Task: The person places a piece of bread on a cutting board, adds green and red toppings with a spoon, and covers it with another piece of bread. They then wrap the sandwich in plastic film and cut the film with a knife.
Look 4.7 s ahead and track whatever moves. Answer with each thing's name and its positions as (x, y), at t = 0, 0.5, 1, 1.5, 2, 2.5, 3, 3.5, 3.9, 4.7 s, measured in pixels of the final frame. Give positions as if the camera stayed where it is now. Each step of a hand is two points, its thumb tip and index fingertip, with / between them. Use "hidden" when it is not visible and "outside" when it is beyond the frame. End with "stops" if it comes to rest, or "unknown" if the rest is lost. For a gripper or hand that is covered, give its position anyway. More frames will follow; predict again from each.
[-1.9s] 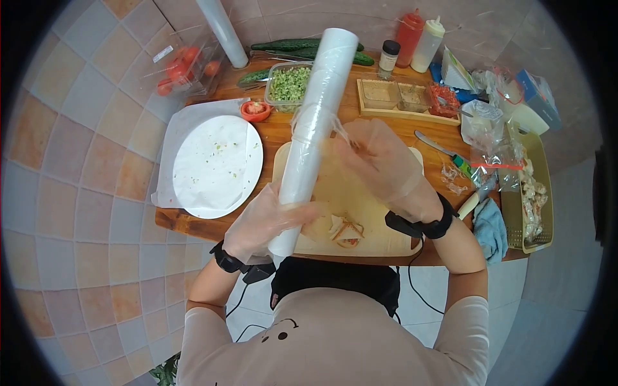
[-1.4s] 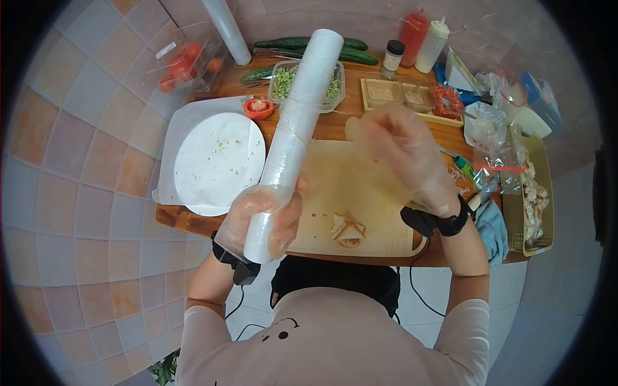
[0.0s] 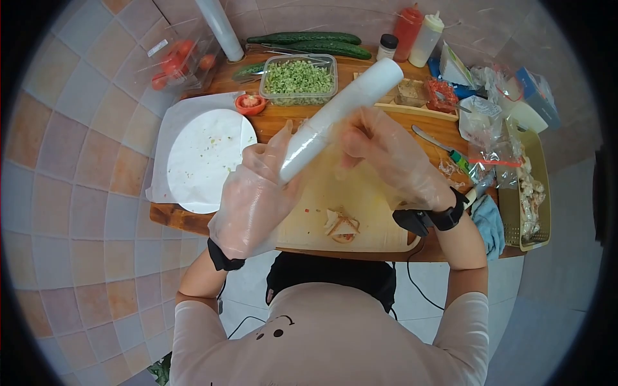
roll of plastic wrap: (326, 124) (331, 121) (331, 127) (332, 129) (333, 139) (323, 151) (319, 159) (321, 161) (318, 165) (283, 121)
left hand: (290, 176)/(286, 127) (292, 169)/(286, 119) (296, 175)/(292, 119) (288, 176)/(281, 136) (279, 184)/(287, 133) (269, 174)/(294, 131) (261, 175)/(287, 138) (265, 176)/(292, 140) (265, 169)/(288, 134) (271, 190)/(263, 158)
right hand: (341, 137)/(344, 142) (359, 128)/(357, 133) (343, 146)/(349, 140) (356, 145)/(362, 142) (360, 152)/(370, 154) (343, 155)/(327, 136) (348, 151)/(334, 134) (339, 158)/(335, 142) (344, 153)/(339, 147) (446, 115)/(439, 119)

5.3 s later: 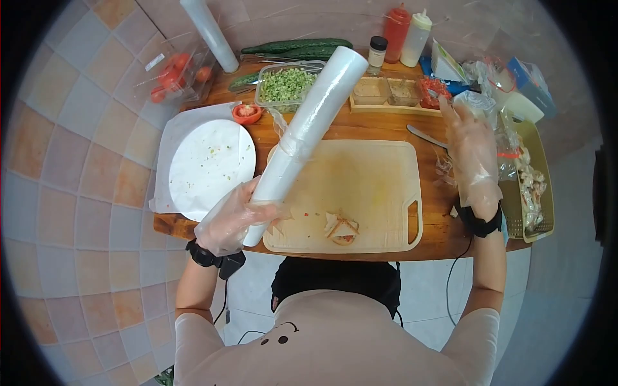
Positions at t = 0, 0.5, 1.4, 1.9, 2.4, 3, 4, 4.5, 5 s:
roll of plastic wrap: (299, 141) (319, 177) (328, 183) (311, 169) (316, 159) (323, 155) (317, 162) (315, 166) (290, 180)
left hand: (280, 208)/(285, 186) (293, 231)/(289, 186) (265, 231)/(272, 198) (270, 222)/(264, 186) (270, 210)/(263, 162) (290, 227)/(292, 184) (298, 240)/(290, 195) (299, 244)/(295, 209) (273, 262)/(284, 229)
right hand: (449, 126)/(443, 109) (359, 156)/(353, 127) (414, 133)/(403, 150) (408, 127)/(397, 131) (380, 129)/(389, 120) (408, 98)/(404, 93) (369, 119)/(379, 111) (381, 97)/(392, 96) (442, 108)/(440, 112)

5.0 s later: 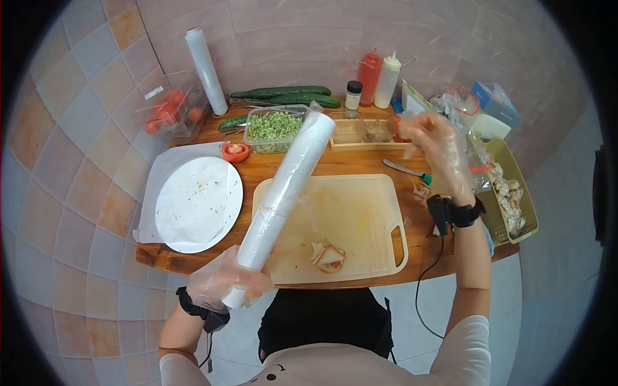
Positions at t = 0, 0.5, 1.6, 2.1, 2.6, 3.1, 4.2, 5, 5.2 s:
roll of plastic wrap: (279, 203) (298, 206) (289, 226) (289, 215) (310, 214) (313, 212) (312, 214) (320, 200) (324, 195)
left hand: (264, 281)/(273, 254) (278, 276)/(272, 243) (257, 272)/(258, 241) (247, 255)/(250, 221) (251, 248)/(268, 212) (252, 246)/(272, 209) (243, 237)/(268, 208) (253, 232)/(282, 195) (255, 225)/(287, 191)
right hand: (411, 127)/(410, 132) (412, 175)/(409, 146) (393, 145)/(397, 151) (427, 169)/(427, 162) (375, 197)/(377, 182) (369, 195)/(375, 190) (404, 183)/(405, 170) (382, 176)/(385, 178) (384, 166)/(386, 167)

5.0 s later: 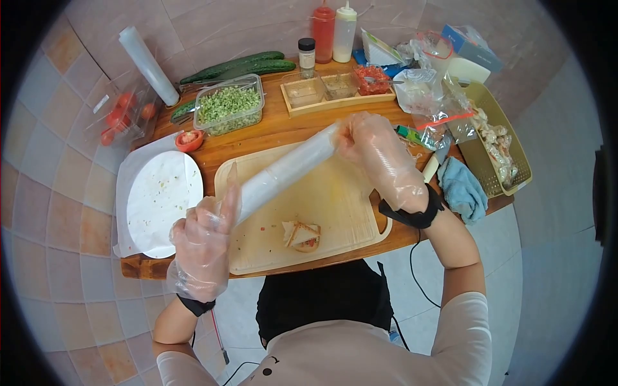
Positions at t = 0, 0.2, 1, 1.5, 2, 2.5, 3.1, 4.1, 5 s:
roll of plastic wrap: (275, 178) (280, 170) (248, 165) (229, 164) (251, 175) (256, 185) (237, 189) (242, 193) (242, 184)
left hand: (212, 226)/(231, 181) (214, 218)/(237, 175) (231, 232)/(222, 192) (224, 256)/(232, 221) (241, 271)/(248, 237) (243, 276)/(250, 249) (214, 291)/(242, 264) (212, 263)/(253, 258) (236, 258)/(234, 231)
right hand: (345, 137)/(349, 138) (346, 124)/(349, 125) (358, 128)/(362, 140) (405, 120)/(397, 106) (310, 123)/(313, 104) (324, 121)/(333, 108) (320, 108)/(317, 114) (314, 97)/(304, 117) (294, 146)/(304, 141)

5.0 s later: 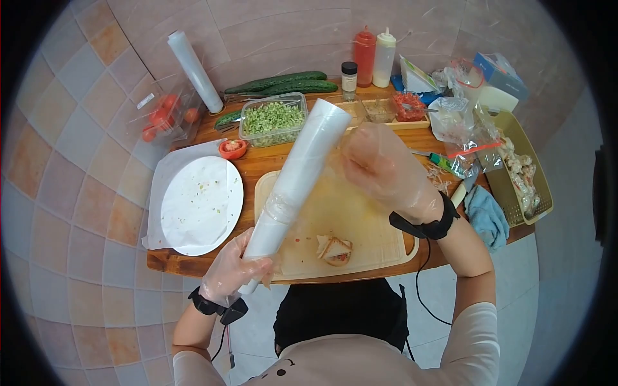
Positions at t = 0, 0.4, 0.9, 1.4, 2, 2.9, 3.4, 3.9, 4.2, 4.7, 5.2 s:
roll of plastic wrap: (289, 195) (279, 182) (292, 197) (287, 198) (273, 186) (267, 187) (272, 186) (275, 193) (272, 186) (276, 190) (281, 205)
left hand: (273, 262)/(272, 238) (253, 232)/(242, 197) (238, 223)/(236, 191) (239, 224)/(240, 189) (224, 229)/(223, 189) (229, 231)/(226, 198) (230, 233)/(230, 196) (247, 229)/(244, 205) (240, 225)/(238, 196) (249, 231)/(248, 207) (253, 239)/(253, 218)
right hand: (342, 165)/(350, 162) (339, 158)/(345, 132) (373, 117)/(365, 100) (346, 189)/(334, 145) (320, 171)/(323, 187) (352, 159)/(354, 161) (329, 167)/(334, 158) (338, 176)/(336, 171) (340, 156)/(345, 152) (347, 144)/(350, 136) (369, 145)/(361, 135)

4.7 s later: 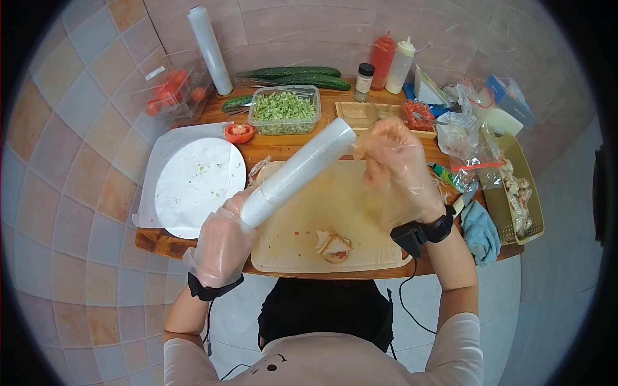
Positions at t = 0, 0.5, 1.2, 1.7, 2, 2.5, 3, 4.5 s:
roll of plastic wrap: (288, 179) (292, 196) (280, 179) (281, 190) (280, 193) (281, 205) (286, 225) (269, 186)
left hand: (251, 218)/(253, 194) (255, 227)/(257, 205) (235, 212)/(239, 191) (241, 223)/(242, 206) (249, 236)/(247, 221) (253, 263)/(257, 241) (226, 227)/(236, 218) (250, 243)/(248, 226)
right hand: (367, 143)/(370, 136) (390, 147)/(383, 136) (353, 160)/(359, 148) (369, 152)/(369, 149) (364, 154)/(358, 145) (371, 163)/(366, 173) (362, 138)/(353, 138) (358, 162)/(350, 169)

